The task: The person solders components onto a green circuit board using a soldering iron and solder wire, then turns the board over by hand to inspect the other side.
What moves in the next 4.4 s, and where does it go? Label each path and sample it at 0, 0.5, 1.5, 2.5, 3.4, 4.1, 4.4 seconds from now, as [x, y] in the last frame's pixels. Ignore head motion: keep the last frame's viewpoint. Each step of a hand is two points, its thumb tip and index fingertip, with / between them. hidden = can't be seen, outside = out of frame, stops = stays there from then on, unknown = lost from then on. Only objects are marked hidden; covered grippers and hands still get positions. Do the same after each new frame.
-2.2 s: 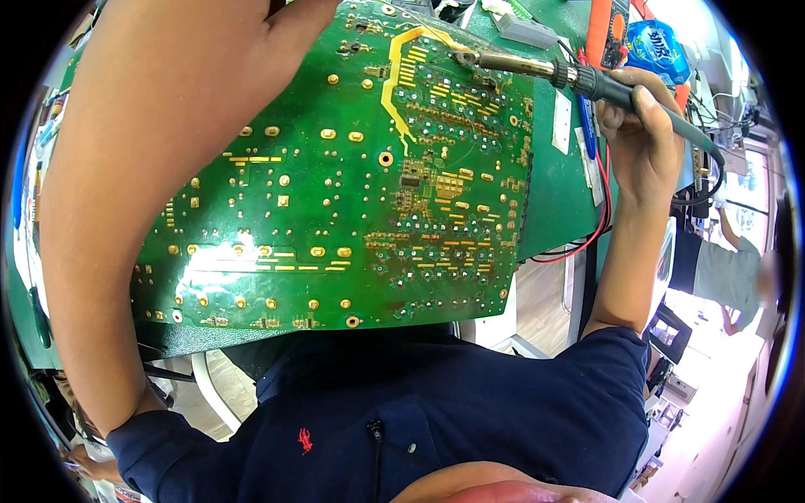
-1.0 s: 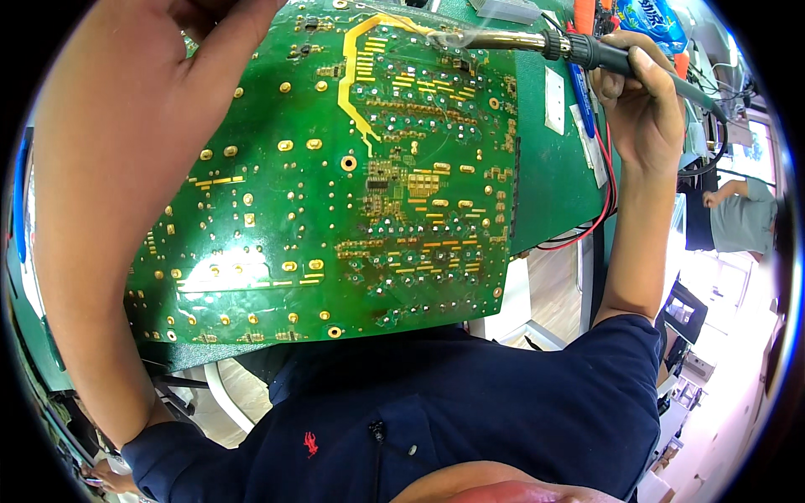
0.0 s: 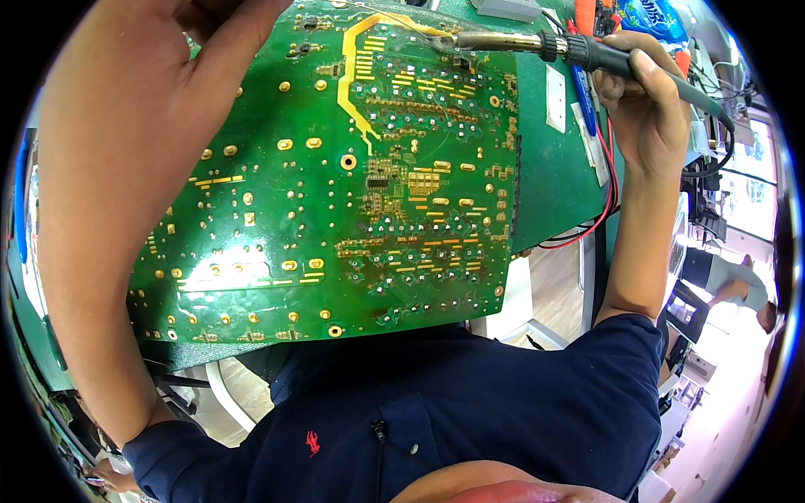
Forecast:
solder wire: [365, 11] [368, 11] [367, 9] [367, 3] [383, 14] stops
left hand: [234, 28]/[247, 8] [244, 22]/outside [250, 9]/outside outside outside stops

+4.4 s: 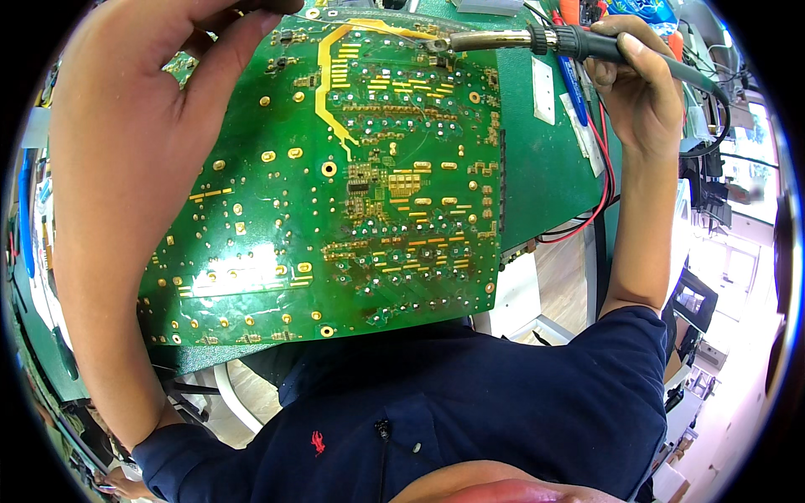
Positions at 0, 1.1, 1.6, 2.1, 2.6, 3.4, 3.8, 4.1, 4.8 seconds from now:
solder wire: [355, 25] [355, 22] [355, 23] [354, 25] [355, 26] [357, 27] [356, 23] [358, 33] [357, 1]
right hand: [634, 45]/[593, 23] [640, 51]/[596, 27] [637, 48]/[595, 26] [634, 43]/[594, 24] [635, 44]/[594, 24] [637, 49]/[596, 26] [636, 48]/[596, 26] [640, 44]/[602, 25] [638, 36]/[609, 26]

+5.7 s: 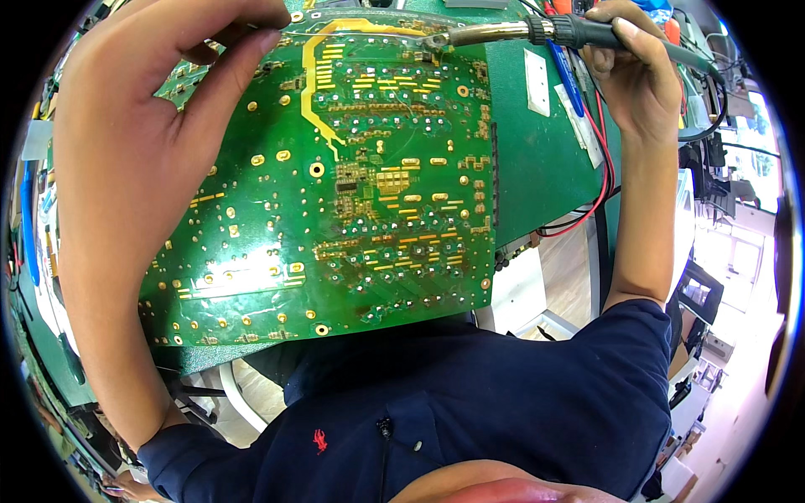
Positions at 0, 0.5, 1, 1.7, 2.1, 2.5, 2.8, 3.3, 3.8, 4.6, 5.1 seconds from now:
solder wire: [347, 34] [349, 36] [350, 36] [352, 36] [347, 30] [337, 21] [336, 18] [344, 37] stops
right hand: [629, 23]/[598, 14] [628, 23]/[597, 14] [629, 24]/[598, 15] [630, 26]/[599, 15] [631, 26]/[600, 17] [634, 27]/[603, 14] [630, 26]/[600, 15] [615, 10]/[581, 1] [628, 25]/[598, 16] stops

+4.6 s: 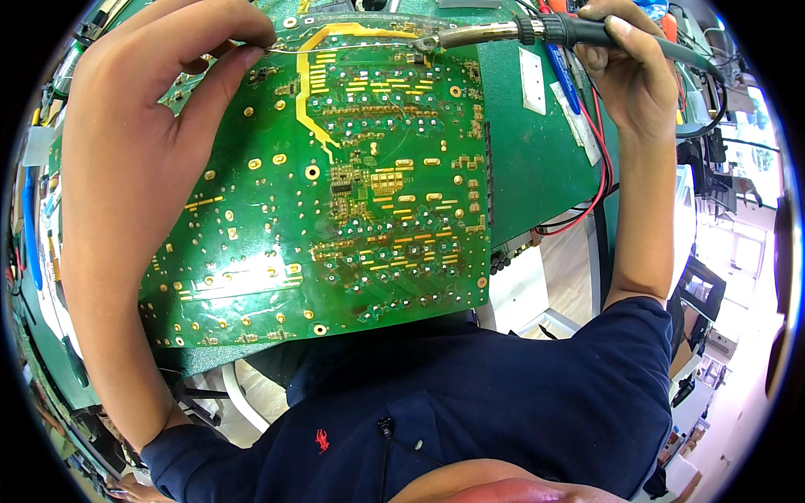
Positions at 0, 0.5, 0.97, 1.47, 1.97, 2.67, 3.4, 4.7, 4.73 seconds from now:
solder wire: [340, 47] [340, 46] [341, 46] [342, 45] [339, 40] [335, 33] [334, 36] [318, 16] [315, 15]

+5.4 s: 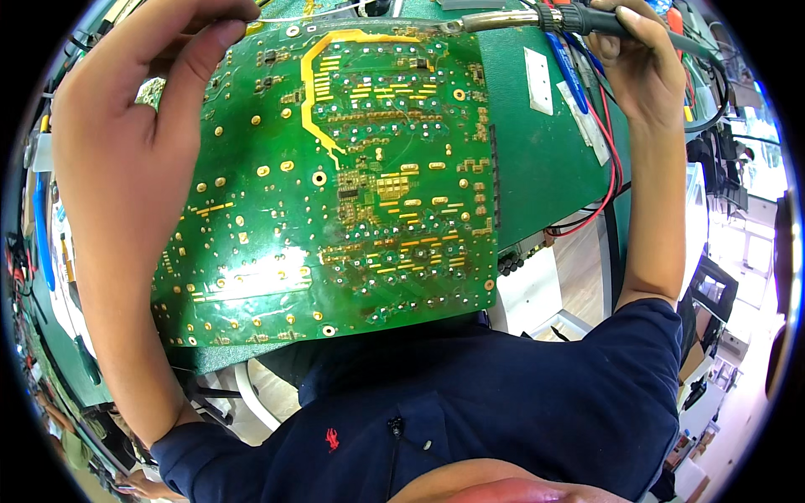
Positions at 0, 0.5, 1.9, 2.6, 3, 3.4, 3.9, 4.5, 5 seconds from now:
solder wire: [322, 14] [353, 42] [355, 69] stops
left hand: [204, 39]/[219, 14] [232, 53]/[246, 35] [244, 66]/[252, 58] [246, 67]/[255, 60] [243, 68]/[258, 59] stops

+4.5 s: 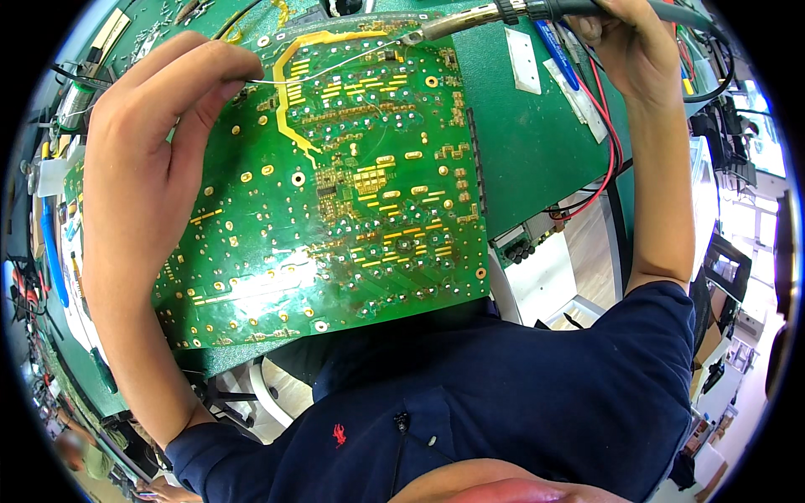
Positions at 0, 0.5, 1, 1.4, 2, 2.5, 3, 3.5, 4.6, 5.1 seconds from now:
solder wire: [328, 70] [327, 69] [327, 69] [324, 63] [321, 53] [305, 51] [303, 50] [320, 70] stops

